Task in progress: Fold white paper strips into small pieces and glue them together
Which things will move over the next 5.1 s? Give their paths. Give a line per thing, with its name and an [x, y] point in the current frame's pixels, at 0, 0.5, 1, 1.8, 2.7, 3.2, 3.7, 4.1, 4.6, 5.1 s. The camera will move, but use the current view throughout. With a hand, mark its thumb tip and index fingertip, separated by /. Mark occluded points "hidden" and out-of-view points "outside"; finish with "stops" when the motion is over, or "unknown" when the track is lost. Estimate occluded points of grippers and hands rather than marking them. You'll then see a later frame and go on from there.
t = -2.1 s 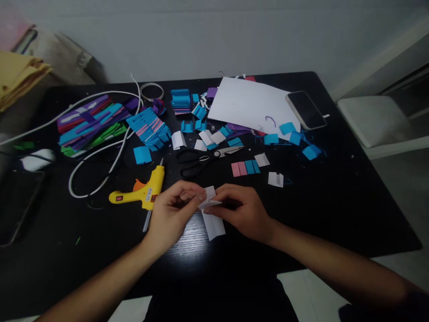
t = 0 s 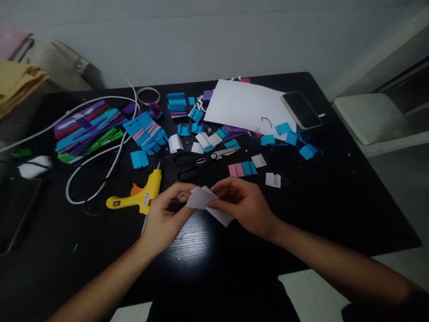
white paper strip: [210, 203] [208, 200] [217, 193] [216, 198] [213, 193] [216, 189] [210, 197] stops
left hand: [200, 199]/[200, 192] [189, 192]/[191, 189] [178, 190]/[186, 176] [200, 199]/[200, 198] [197, 196]/[197, 197] [204, 201]/[202, 205] stops
right hand: [206, 207]/[209, 192] [208, 204]/[210, 191] [217, 193]/[216, 184] [212, 198]/[214, 191] [213, 198]/[222, 173] [213, 193]/[224, 174] [208, 205]/[211, 186] [207, 206]/[209, 192] [210, 199]/[211, 205] [213, 202]/[215, 204]

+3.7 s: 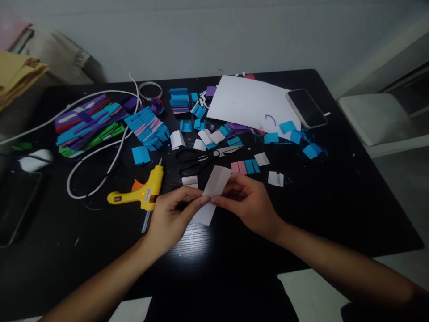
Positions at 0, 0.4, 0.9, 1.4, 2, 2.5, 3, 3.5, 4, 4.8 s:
white paper strip: [212, 195] [211, 195] [212, 197] [211, 198] [210, 194] [211, 200] [204, 188] [214, 202] [213, 202] [212, 206]
left hand: [206, 198]/[207, 199] [206, 197]/[208, 199] [204, 196]/[207, 200] [204, 197]/[205, 201] [202, 197]/[203, 201] [204, 204]/[207, 197] [208, 201]/[190, 184] [207, 201]/[208, 196] [209, 202]/[209, 200] [203, 201]/[206, 199]
right hand: [210, 203]/[214, 184] [209, 204]/[212, 190] [212, 197]/[213, 203] [215, 199]/[217, 202] [210, 203]/[218, 202] [213, 209]/[214, 197] [212, 201]/[217, 193] [213, 202]/[213, 185] [213, 197]/[215, 189] [212, 202]/[211, 191]

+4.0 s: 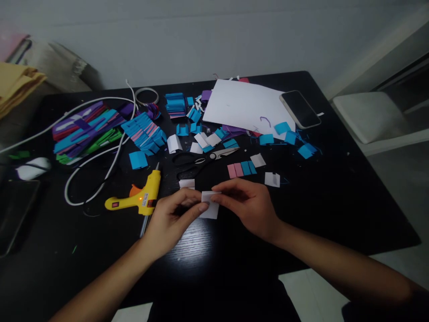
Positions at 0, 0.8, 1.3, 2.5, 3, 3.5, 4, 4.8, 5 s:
white paper strip: [210, 205] [209, 209] [209, 214] [206, 214] [207, 214] [216, 199] [215, 195] stops
left hand: [206, 205]/[207, 202] [201, 204]/[203, 202] [201, 205]/[204, 205] [201, 204]/[205, 203] [200, 202]/[202, 203] [203, 199]/[202, 204] [206, 205]/[202, 181] [208, 200]/[204, 209] [208, 200]/[206, 207]
right hand: [210, 200]/[211, 191] [209, 205]/[208, 194] [208, 204]/[208, 204] [208, 207]/[208, 203] [214, 195]/[211, 204] [213, 191]/[212, 186] [211, 193]/[210, 185] stops

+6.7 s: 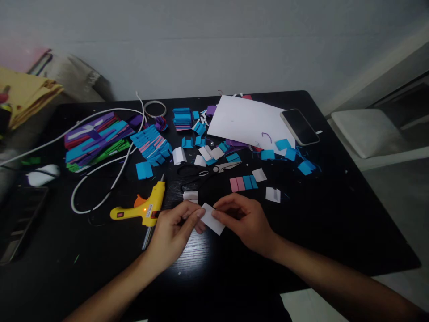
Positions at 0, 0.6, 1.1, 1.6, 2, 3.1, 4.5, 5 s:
white paper strip: [212, 219] [216, 237] [212, 240] [209, 236] [218, 245] [217, 242] [204, 212] [203, 221]
left hand: [203, 210]/[205, 219] [210, 222]/[209, 228] [208, 224]/[209, 230] [204, 218]/[205, 226] [200, 230]/[204, 238] [198, 223]/[199, 233] [199, 209]/[200, 214] [201, 213]/[202, 210]
right hand: [212, 214]/[213, 207] [212, 222]/[212, 223] [213, 226]/[213, 227] [213, 222]/[214, 222] [216, 227]/[218, 229] [216, 224]/[219, 223] [210, 240]/[206, 210] [210, 230]/[209, 212]

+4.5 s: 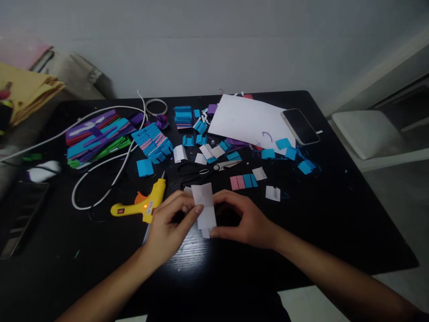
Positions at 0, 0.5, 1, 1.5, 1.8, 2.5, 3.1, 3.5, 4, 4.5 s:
white paper strip: [204, 209] [203, 218] [208, 228] [209, 208] [208, 193] [206, 194] [207, 195] [206, 194] [207, 202] [213, 220]
left hand: [199, 207]/[200, 211] [201, 210]/[202, 208] [197, 213]/[206, 214] [204, 217]/[206, 214] [205, 213]/[204, 214] [204, 209]/[197, 207] [206, 209]/[201, 206] [201, 210]/[197, 210] [200, 207]/[203, 203] [201, 212]/[202, 213]
right hand: [209, 237]/[206, 208] [210, 227]/[209, 209] [217, 218]/[210, 216] [216, 215]/[212, 212] [213, 215]/[216, 210] [216, 211]/[220, 196] [219, 206]/[224, 201] [218, 209]/[221, 205] [214, 212]/[214, 204] [218, 222]/[208, 224]

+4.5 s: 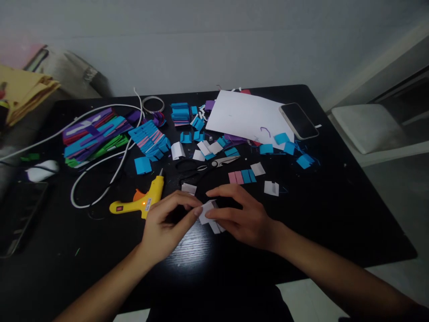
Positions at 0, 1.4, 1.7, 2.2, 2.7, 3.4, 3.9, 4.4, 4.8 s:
white paper strip: [210, 216] [207, 206] [208, 206] [208, 205] [208, 219] [210, 221] [210, 224] [212, 225] [214, 225]
left hand: [199, 207]/[200, 209] [205, 216]/[204, 209] [204, 215]/[206, 208] [202, 213]/[204, 209] stops
right hand: [216, 217]/[206, 219] [210, 219]/[210, 207] [211, 216]/[211, 207] [211, 218]/[209, 207] [212, 214]/[211, 208] [214, 209]/[213, 207] stops

